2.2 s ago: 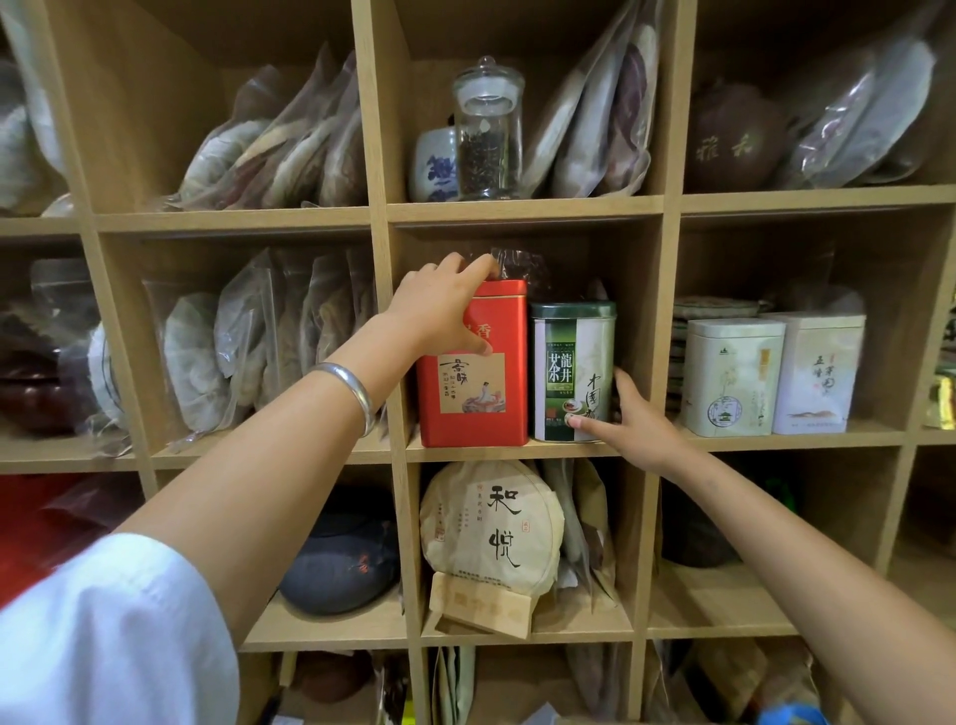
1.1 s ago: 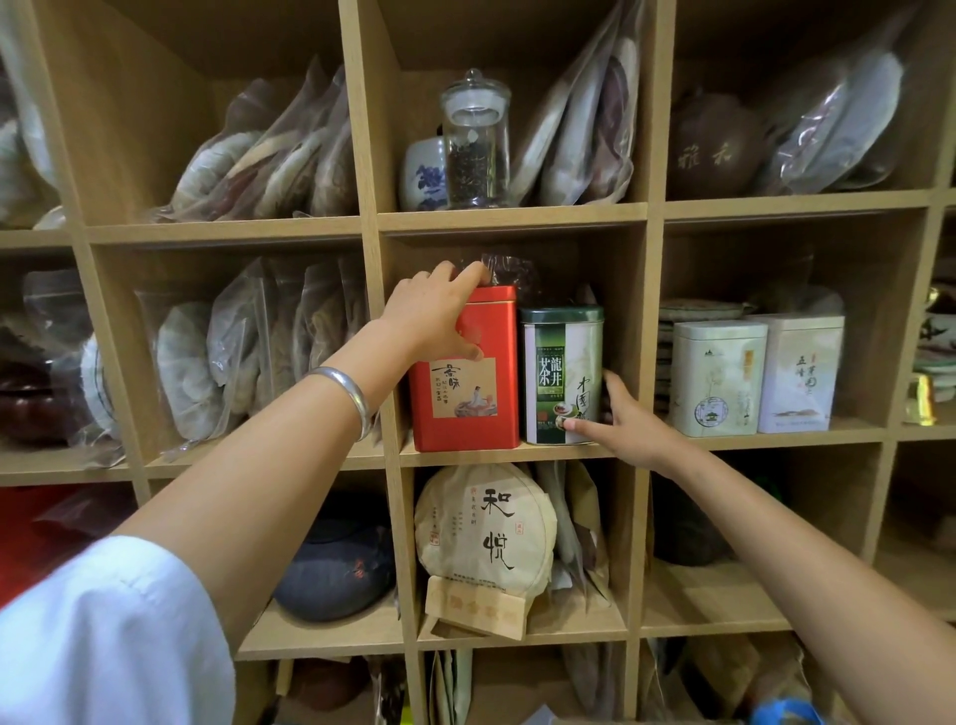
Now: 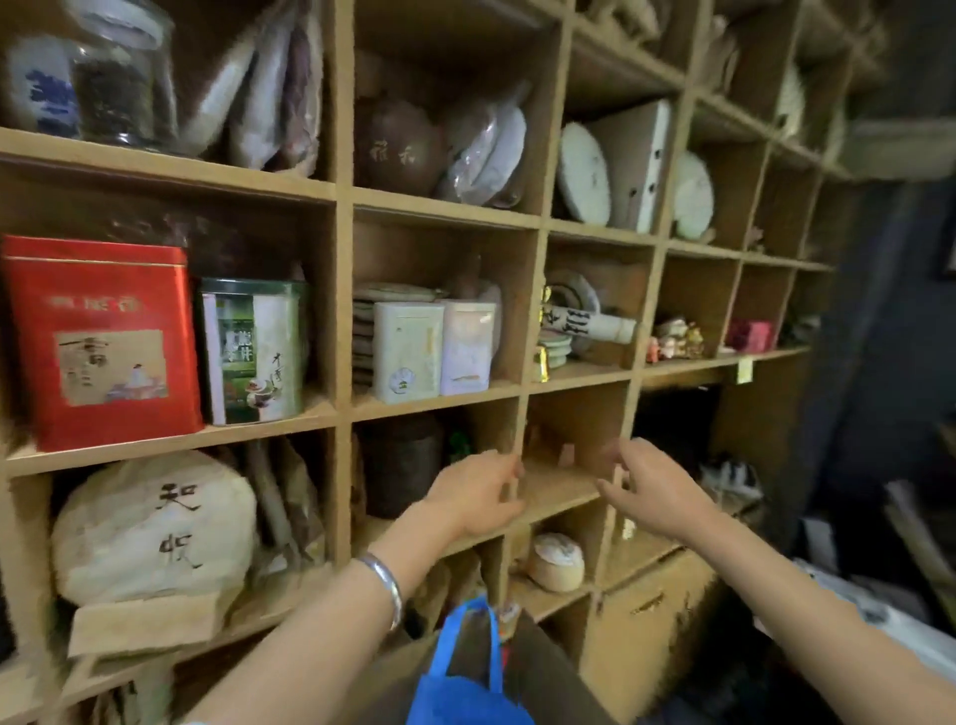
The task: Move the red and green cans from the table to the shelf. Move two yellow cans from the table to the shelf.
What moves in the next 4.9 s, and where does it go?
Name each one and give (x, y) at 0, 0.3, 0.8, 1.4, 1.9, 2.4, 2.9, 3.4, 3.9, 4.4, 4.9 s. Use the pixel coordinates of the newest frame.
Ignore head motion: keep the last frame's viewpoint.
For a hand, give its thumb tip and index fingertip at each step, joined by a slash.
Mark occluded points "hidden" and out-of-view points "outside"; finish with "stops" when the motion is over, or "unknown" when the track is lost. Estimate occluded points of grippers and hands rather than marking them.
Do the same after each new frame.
left hand: (527, 501)/(526, 474) (873, 521)/(860, 497) outside unknown
right hand: (592, 482)/(595, 460) outside outside unknown

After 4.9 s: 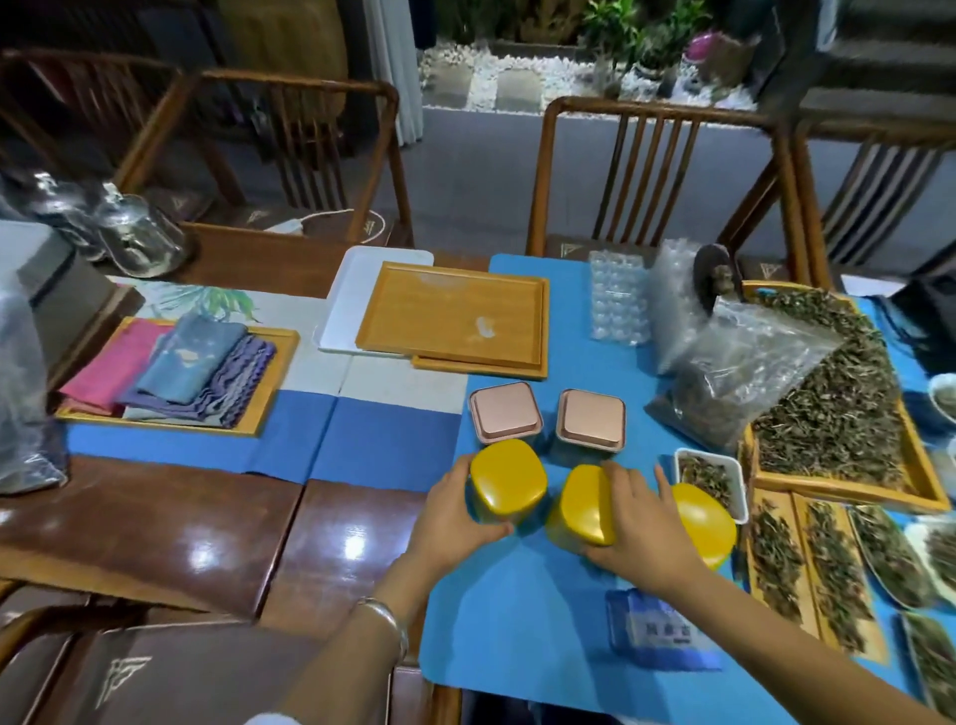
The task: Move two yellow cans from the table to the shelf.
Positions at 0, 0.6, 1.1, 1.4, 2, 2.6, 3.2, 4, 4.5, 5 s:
yellow tea can: (506, 481) (508, 484) (705, 449) outside hidden hidden hidden hidden hidden hidden
yellow tea can: (584, 508) (584, 506) (806, 486) outside hidden hidden hidden hidden hidden hidden
left hand: (515, 528)/(488, 463) (530, 527)/(497, 460) (758, 502)/(686, 394) outside unknown
right hand: (571, 543)/(602, 461) (575, 540)/(597, 456) (823, 506)/(886, 414) outside unknown

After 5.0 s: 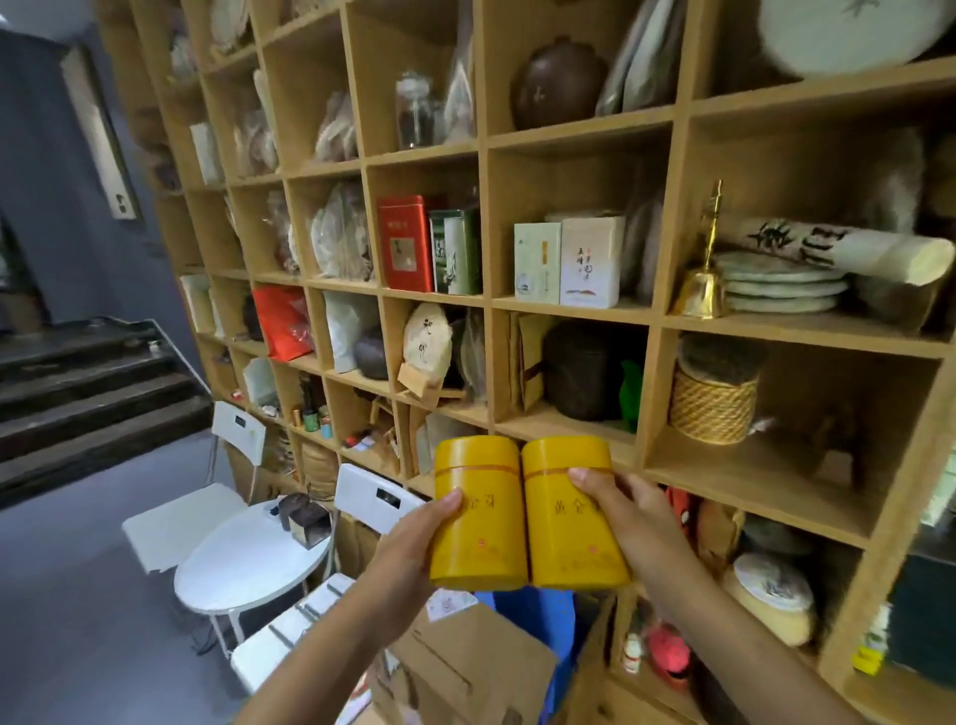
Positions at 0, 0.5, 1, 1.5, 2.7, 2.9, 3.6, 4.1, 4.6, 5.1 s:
yellow tea can: (480, 511) (506, 434) (504, 391) (518, 397) (530, 396) stops
yellow tea can: (572, 511) (562, 440) (538, 399) (552, 399) (564, 400) stops
left hand: (462, 490)/(465, 491) (510, 422)/(507, 417) (507, 396)/(510, 377) (521, 407)/(519, 382) (528, 427)/(527, 400) (528, 428)/(527, 401) (528, 429)/(526, 401) (527, 430)/(525, 403) (525, 431)/(522, 391) (501, 455)/(508, 435)
right hand: (573, 468)/(576, 465) (564, 416)/(591, 411) (546, 396)/(578, 381) (558, 414)/(586, 386) (558, 438)/(593, 408) (559, 439)/(594, 408) (561, 439)/(594, 409) (561, 441)/(593, 409) (558, 446)/(593, 411) (562, 449)/(574, 436)

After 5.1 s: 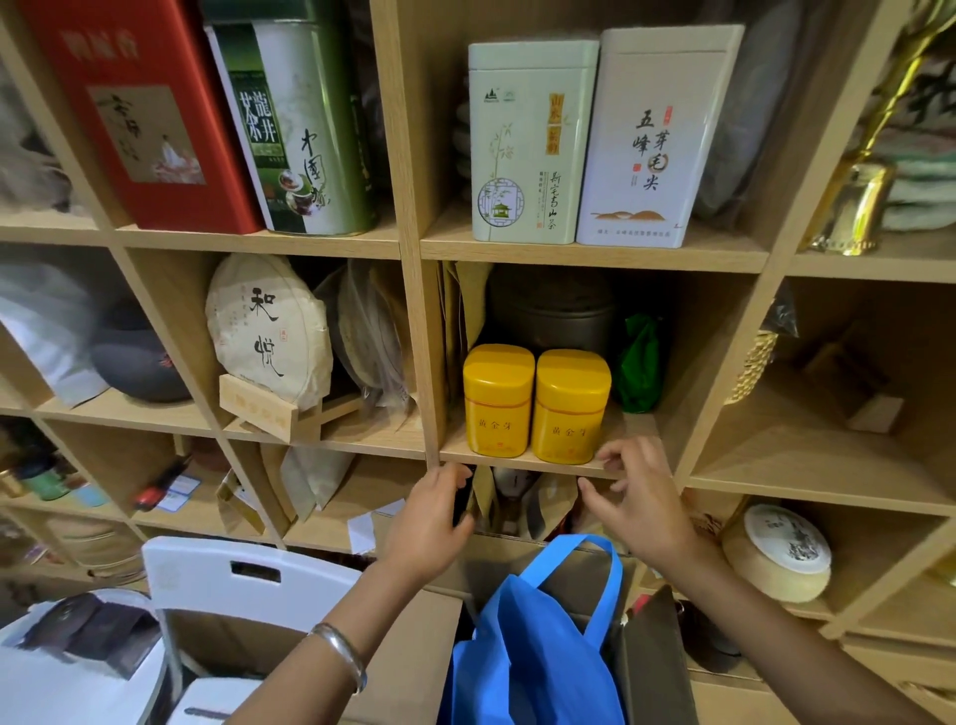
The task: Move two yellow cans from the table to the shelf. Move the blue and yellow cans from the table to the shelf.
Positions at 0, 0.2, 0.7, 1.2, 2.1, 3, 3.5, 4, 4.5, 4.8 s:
left hand: (471, 509)/(470, 469) (432, 510)/(427, 474) outside unknown
right hand: (580, 483)/(592, 458) (534, 496)/(543, 490) outside unknown

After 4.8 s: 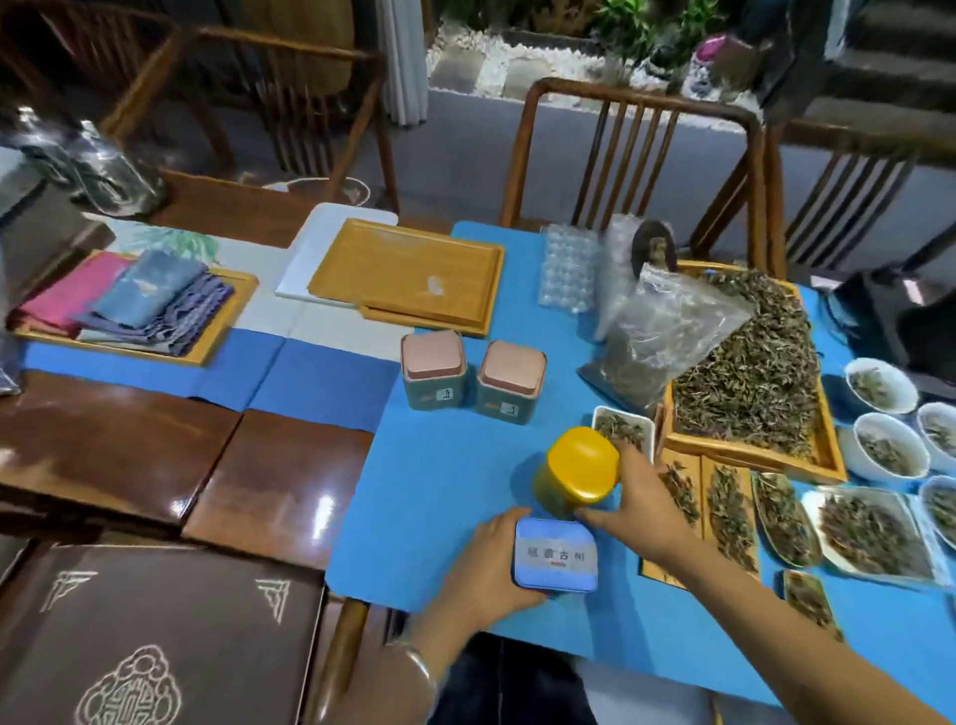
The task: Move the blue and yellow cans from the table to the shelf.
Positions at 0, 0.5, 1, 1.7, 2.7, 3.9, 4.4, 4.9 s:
yellow tea can: (577, 472) (567, 455) (667, 452) hidden hidden hidden hidden hidden
small blue tea tin: (554, 555) (535, 532) (545, 437) outside hidden hidden hidden hidden
left hand: (554, 596)/(536, 521) (543, 565)/(523, 509) (547, 479)/(528, 427) outside unknown
right hand: (572, 513)/(603, 447) (551, 489)/(588, 435) (677, 455)/(695, 413) unknown

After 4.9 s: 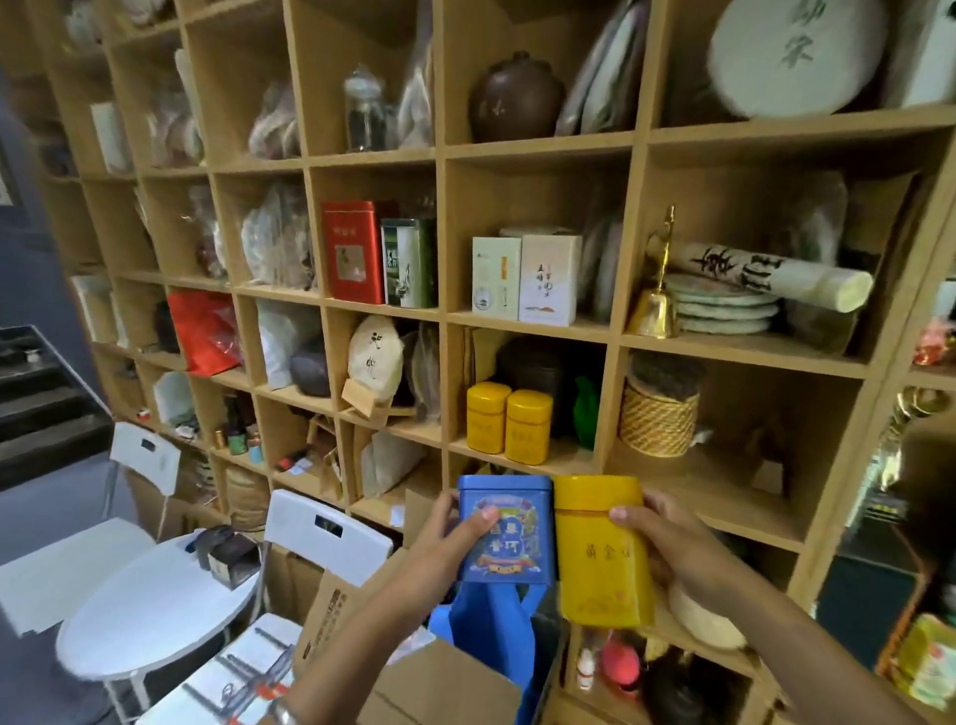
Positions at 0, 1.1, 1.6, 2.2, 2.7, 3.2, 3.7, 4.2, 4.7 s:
yellow tea can: (602, 550) (565, 438) (565, 443) (551, 428) (538, 429) (537, 453) (551, 434) (566, 447) (561, 437)
small blue tea tin: (505, 529) (521, 367) (524, 374) stops
left hand: (495, 516)/(492, 501) (514, 363)/(514, 351) (515, 372)/(514, 353) (514, 377)/(510, 353) (521, 453)/(529, 406) (535, 485)/(547, 446) (553, 462)/(550, 462) (566, 477)/(570, 480) (559, 481)/(558, 489)
right hand: (605, 522)/(596, 493) (563, 431)/(592, 422) (564, 432)/(595, 423) (549, 417)/(578, 407) (533, 419)/(560, 403) (528, 438)/(542, 382) (540, 433)/(541, 390) (553, 445)/(556, 400) (558, 432)/(568, 400)

